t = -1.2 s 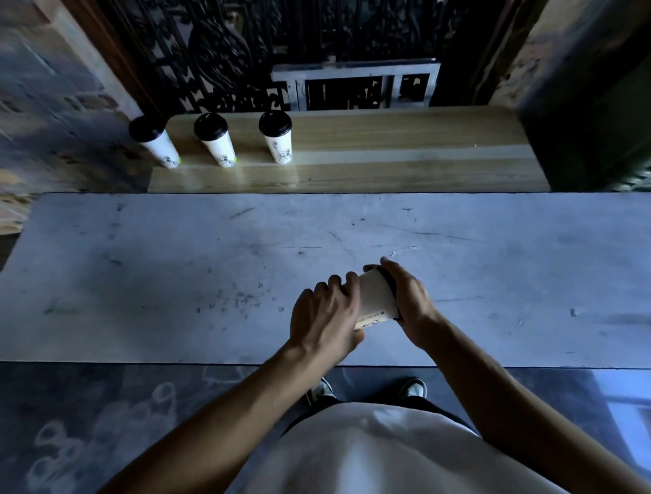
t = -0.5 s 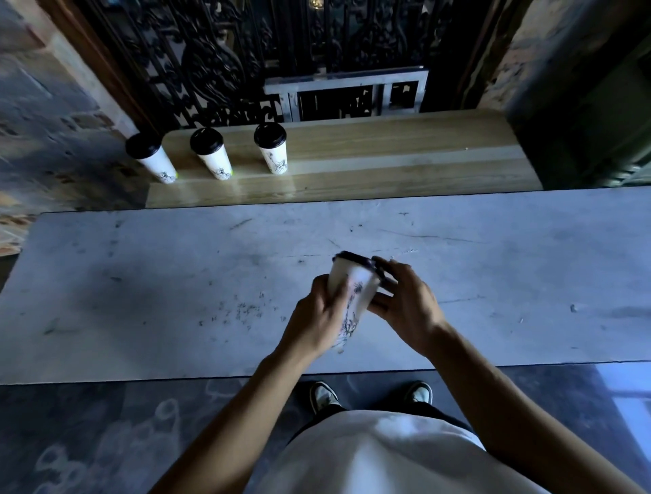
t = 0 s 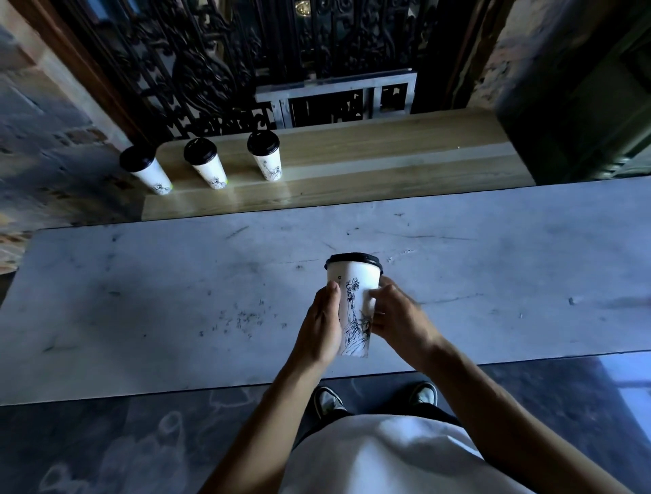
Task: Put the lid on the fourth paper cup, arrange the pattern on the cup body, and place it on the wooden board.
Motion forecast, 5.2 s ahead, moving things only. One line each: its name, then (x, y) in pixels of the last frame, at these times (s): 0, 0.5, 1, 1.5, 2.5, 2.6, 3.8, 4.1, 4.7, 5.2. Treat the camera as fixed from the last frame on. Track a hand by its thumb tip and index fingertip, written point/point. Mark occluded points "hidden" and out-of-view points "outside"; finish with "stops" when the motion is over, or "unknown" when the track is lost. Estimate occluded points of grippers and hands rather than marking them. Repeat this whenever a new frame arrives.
white patterned paper cup with black lid: (354, 304) (354, 293) (349, 283) (350, 277) (341, 275) (341, 274) (361, 266) (369, 264) (376, 255) (385, 246)
left hand: (332, 281)/(347, 286) (335, 282)/(329, 271) (333, 283)/(327, 266) (330, 279)/(332, 264) (324, 283)/(319, 269) (321, 283)/(318, 269) (352, 274)/(341, 267) (345, 278)/(345, 271) (371, 273)/(354, 261) (366, 268)/(361, 257)
right hand: (369, 293)/(354, 288) (366, 283)/(354, 290) (374, 281)/(354, 272) (370, 276)/(355, 279) (365, 286)/(355, 263) (369, 285)/(359, 262) (388, 281)/(376, 264) (390, 281)/(374, 270) (398, 275)/(394, 252) (404, 268)/(395, 241)

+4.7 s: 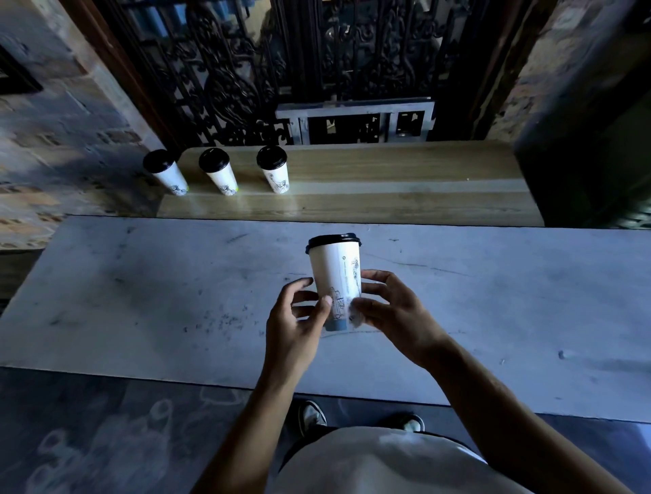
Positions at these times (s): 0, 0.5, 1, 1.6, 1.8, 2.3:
white patterned paper cup with black lid: (337, 280) (349, 272) (350, 271) (328, 179) (323, 170) (327, 170)
left hand: (327, 297)/(314, 283) (326, 292)/(324, 280) (333, 292)/(327, 275) (319, 203)/(323, 184) (310, 198)/(315, 179) (314, 196)/(315, 178)
right hand: (355, 302)/(358, 280) (362, 297)/(362, 268) (369, 289)/(367, 260) (343, 199)/(337, 184) (337, 192)/(329, 176) (334, 191)/(334, 173)

